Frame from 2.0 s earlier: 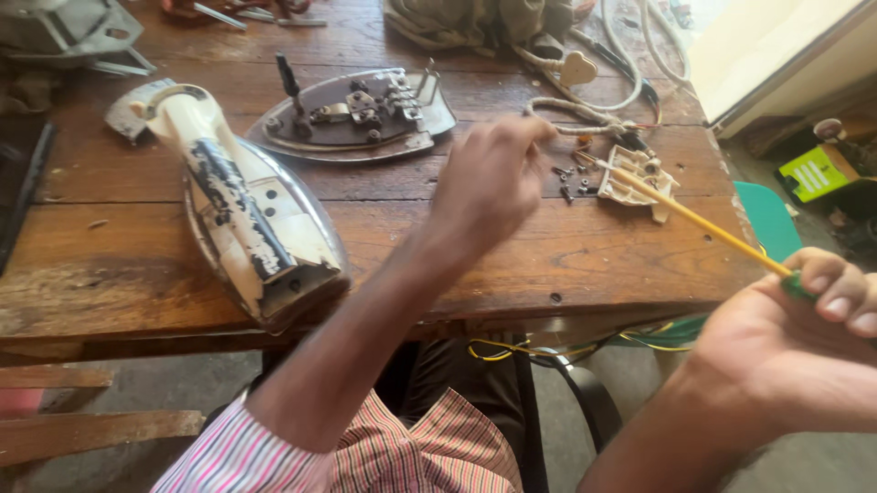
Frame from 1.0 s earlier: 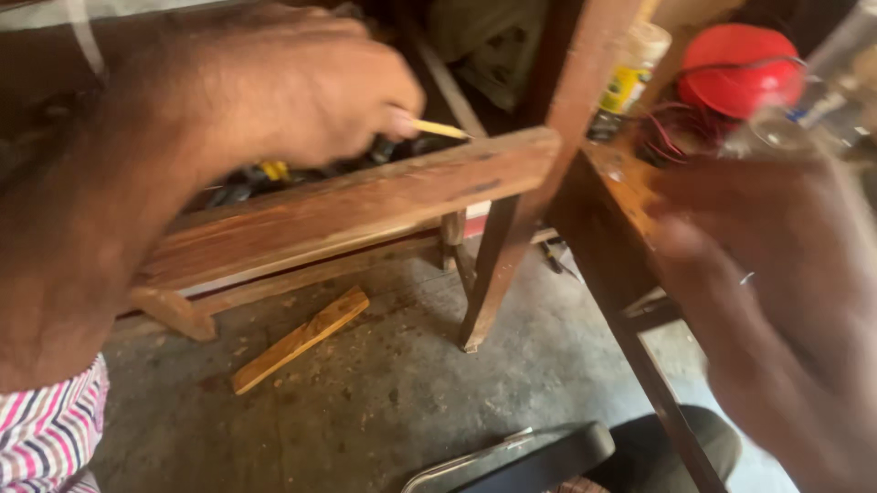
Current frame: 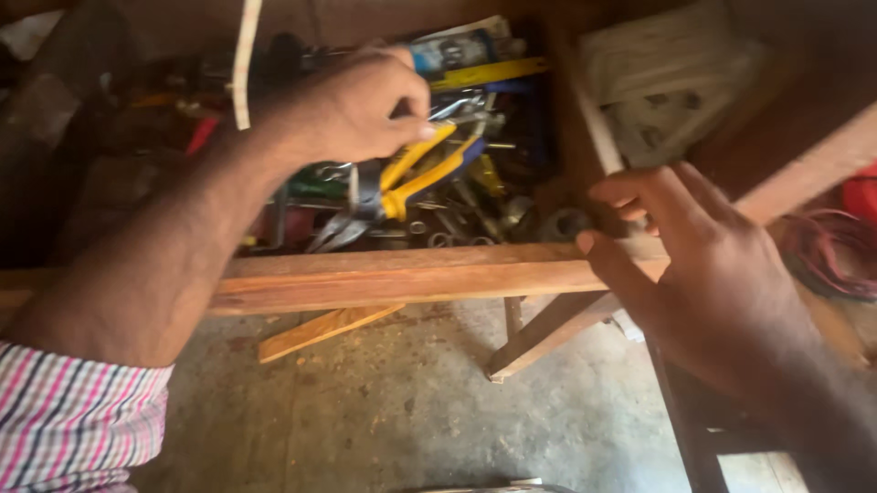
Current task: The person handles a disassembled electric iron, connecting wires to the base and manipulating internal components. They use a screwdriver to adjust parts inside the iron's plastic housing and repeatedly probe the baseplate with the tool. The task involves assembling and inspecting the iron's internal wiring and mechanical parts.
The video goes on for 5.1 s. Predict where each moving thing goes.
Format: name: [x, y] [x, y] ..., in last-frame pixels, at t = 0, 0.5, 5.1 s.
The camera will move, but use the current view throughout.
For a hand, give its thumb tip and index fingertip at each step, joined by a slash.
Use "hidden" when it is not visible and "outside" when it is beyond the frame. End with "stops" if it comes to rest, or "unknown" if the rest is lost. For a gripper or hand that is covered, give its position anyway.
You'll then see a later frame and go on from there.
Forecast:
green-handled screwdriver with black-banded yellow shaft: [349, 166] [749, 233] outside
left hand: [428, 130]/[413, 130] [871, 212]/[815, 213] unknown
right hand: [597, 245]/[616, 195] outside outside

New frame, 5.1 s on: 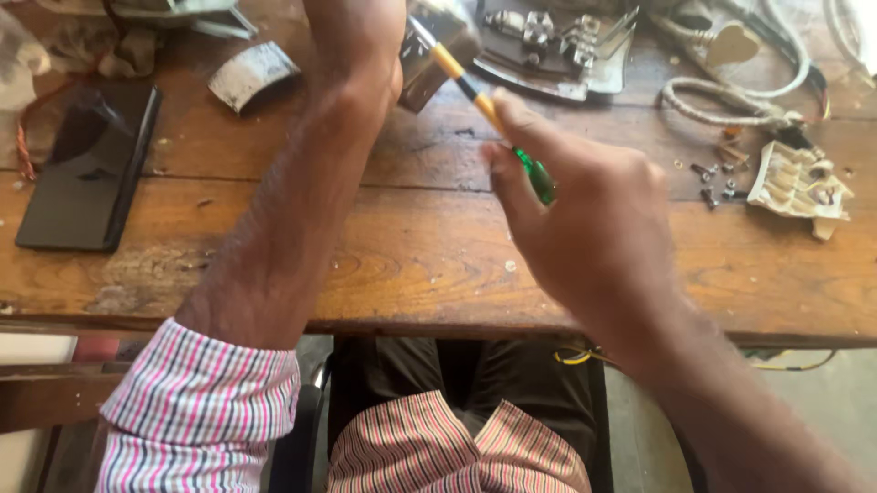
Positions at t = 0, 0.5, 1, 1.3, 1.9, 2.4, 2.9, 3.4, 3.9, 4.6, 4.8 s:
green-handled screwdriver with black-banded yellow shaft: [486, 107] [495, 120] [502, 136] [507, 141] [513, 148] [509, 152] [506, 153] [508, 154] [504, 159] [514, 156] [511, 155]
iron housing with worn white handle: hidden hidden [426, 32] [433, 37] [434, 46] [436, 48] [438, 51] [440, 53] [442, 56] [436, 59] [435, 56]
right hand: [480, 152]/[482, 111] [498, 149]/[481, 129] [530, 155]/[489, 151] [518, 182]/[529, 147] [535, 195]/[536, 155] [532, 196]/[526, 163] [522, 195]/[528, 155] [523, 204]/[527, 161] [515, 209]/[522, 165] [528, 198]/[532, 160] [534, 196]/[529, 165]

